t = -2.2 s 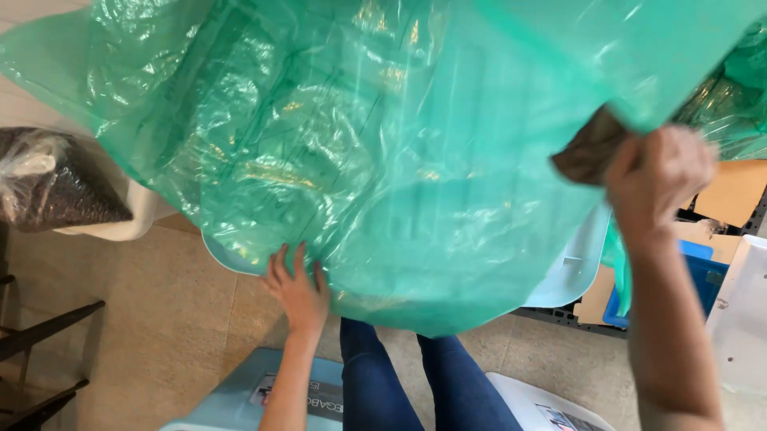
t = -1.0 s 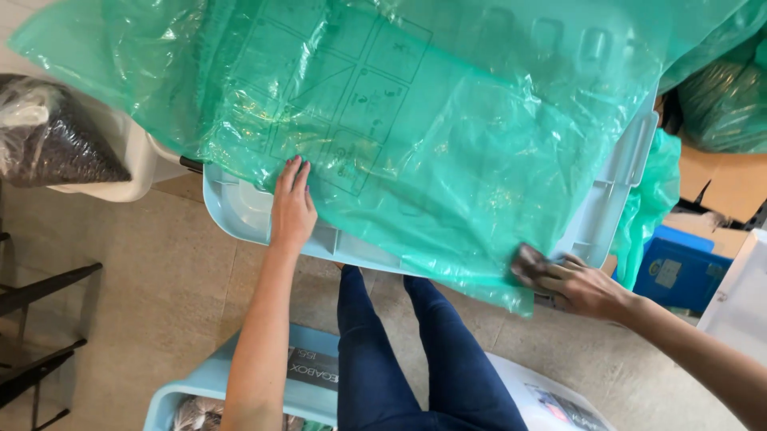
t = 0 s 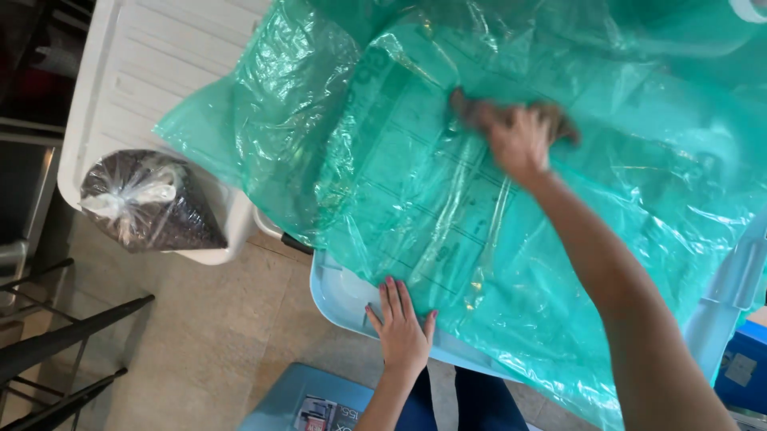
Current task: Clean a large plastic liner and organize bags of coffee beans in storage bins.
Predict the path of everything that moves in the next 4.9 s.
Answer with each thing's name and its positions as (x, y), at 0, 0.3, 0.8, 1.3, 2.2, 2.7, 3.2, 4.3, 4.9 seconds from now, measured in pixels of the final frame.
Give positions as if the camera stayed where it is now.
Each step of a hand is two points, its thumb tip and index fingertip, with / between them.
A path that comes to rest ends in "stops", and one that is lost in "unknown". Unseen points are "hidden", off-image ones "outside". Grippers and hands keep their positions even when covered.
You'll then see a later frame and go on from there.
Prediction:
large green plastic liner: (479, 168) (458, 140) (441, 140) (448, 133) (458, 184) (489, 210) (539, 241) (448, 211) (461, 177)
brown wiping cloth: (503, 117) (372, 225) (422, 16) (446, 147) (666, 272) (719, 265) outside (376, 327) (361, 179)
left hand: (436, 311)/(400, 281) (405, 308)/(389, 278) (400, 307)/(389, 281) (340, 246)/(305, 230) (308, 281)/(267, 248) (326, 295)/(299, 294) (414, 334)/(400, 335) (388, 373)/(374, 333) (329, 303)/(328, 301)
right hand: (488, 130)/(477, 126) (390, 233)/(381, 243) (438, 39)/(420, 23) (438, 150)/(427, 155) (696, 251)/(692, 249) (762, 244)/(766, 247) outside (404, 321)/(398, 302) (347, 203)/(341, 203)

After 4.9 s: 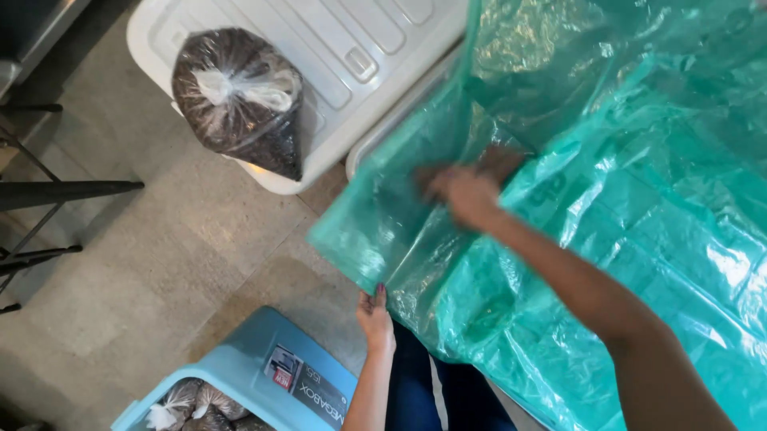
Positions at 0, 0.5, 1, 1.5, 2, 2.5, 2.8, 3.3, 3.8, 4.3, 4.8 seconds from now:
large green plastic liner: (587, 221) (571, 178) (578, 177) (593, 208) (611, 265) (678, 352) (661, 377) (630, 332) (602, 261) (614, 244) (639, 275)
brown wiping cloth: (473, 176) (395, 210) (375, 189) (629, 102) outside outside outside (665, 314) (452, 151) (500, 180) (682, 89)
left hand: (381, 281)/(379, 278) (335, 262)/(337, 261) (329, 254)/(330, 262) (325, 274)/(298, 293) (281, 297)/(236, 278) (282, 325)/(262, 328) (323, 356)/(312, 338) (410, 246)/(381, 226) (425, 248)/(409, 222) (452, 236)/(449, 208) (471, 237)/(453, 196)
right hand: (448, 193)/(439, 190) (387, 234)/(372, 231) (396, 208)/(366, 208) (653, 114)/(646, 110) outside outside outside (687, 301)/(701, 284) (441, 183)/(426, 175) (499, 198)/(500, 192) (662, 101)/(658, 87)

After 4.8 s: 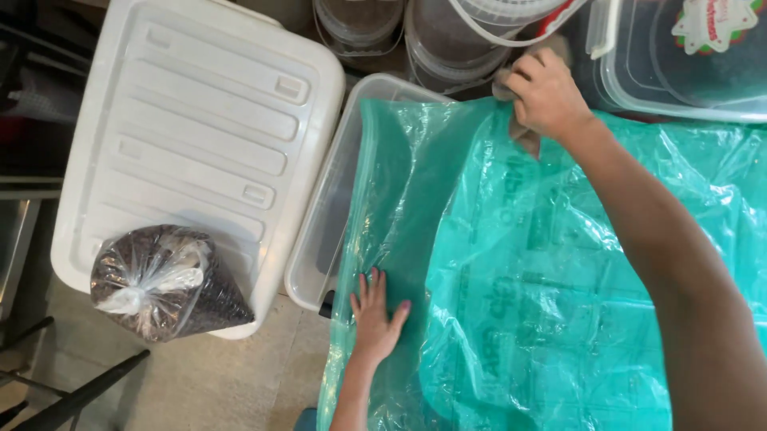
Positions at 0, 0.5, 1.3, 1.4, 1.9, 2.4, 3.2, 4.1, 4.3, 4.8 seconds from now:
large green plastic liner: (575, 281) (607, 303) (618, 294) (611, 293) (670, 306) (572, 307) (539, 289) (548, 303) (544, 311) outside
brown wiping cloth: (524, 93) (602, 144) (716, 229) (618, 343) outside (760, 324) (627, 195) outside outside outside
left hand: (414, 305)/(383, 269) (443, 305)/(414, 275) (445, 307)/(433, 275) (442, 309)/(430, 276) (422, 304)/(428, 285) (594, 353)/(580, 304) (581, 347)/(570, 296) outside outside/(334, 428) outside
right hand: (514, 110)/(503, 100) (590, 166)/(577, 151) (705, 274)/(705, 245) (632, 342)/(620, 335) outside (741, 354)/(747, 339) (640, 209)/(623, 196) outside outside outside

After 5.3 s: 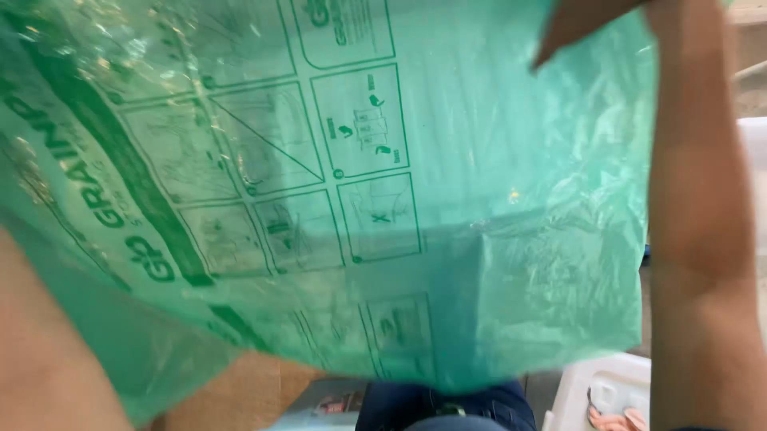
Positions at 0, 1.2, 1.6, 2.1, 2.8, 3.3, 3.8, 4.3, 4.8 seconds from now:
large green plastic liner: (348, 186) (362, 121) (355, 123) (362, 125) (365, 118) (367, 128) (365, 108) (387, 111) (380, 124)
brown wiping cloth: (581, 24) (369, 133) (385, 28) (368, 71) (307, 43) (374, 34) outside outside (363, 105)
left hand: (51, 44)/(50, 67) (387, 176)/(364, 142) (387, 166)/(364, 146) (387, 152)/(359, 125) (327, 115)/(291, 101) (297, 83)/(265, 43) (335, 64)/(314, 10) (400, 82)/(383, 35) (352, 114)/(334, 83)
right hand: (626, 33)/(612, 42) (386, 168)/(359, 158) (390, 29)/(389, 30) (369, 93)/(349, 81) (285, 66)/(276, 53) (353, 50)/(340, 34) outside (514, 2)/outside (370, 121)/(361, 101)

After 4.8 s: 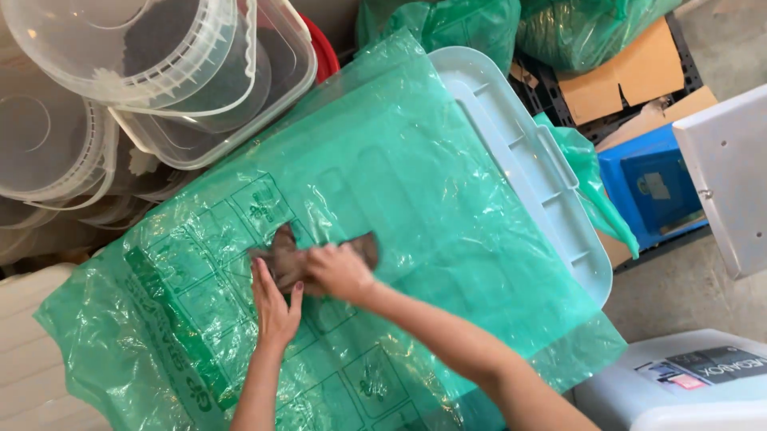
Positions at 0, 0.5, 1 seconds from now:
brown wiping cloth: (306, 261) (387, 233) (543, 256)
left hand: (296, 285)/(258, 259) (324, 303)/(272, 256) (324, 301)/(278, 255)
right hand: (321, 275)/(301, 259) (335, 270)/(327, 241) (516, 257)/(511, 246)

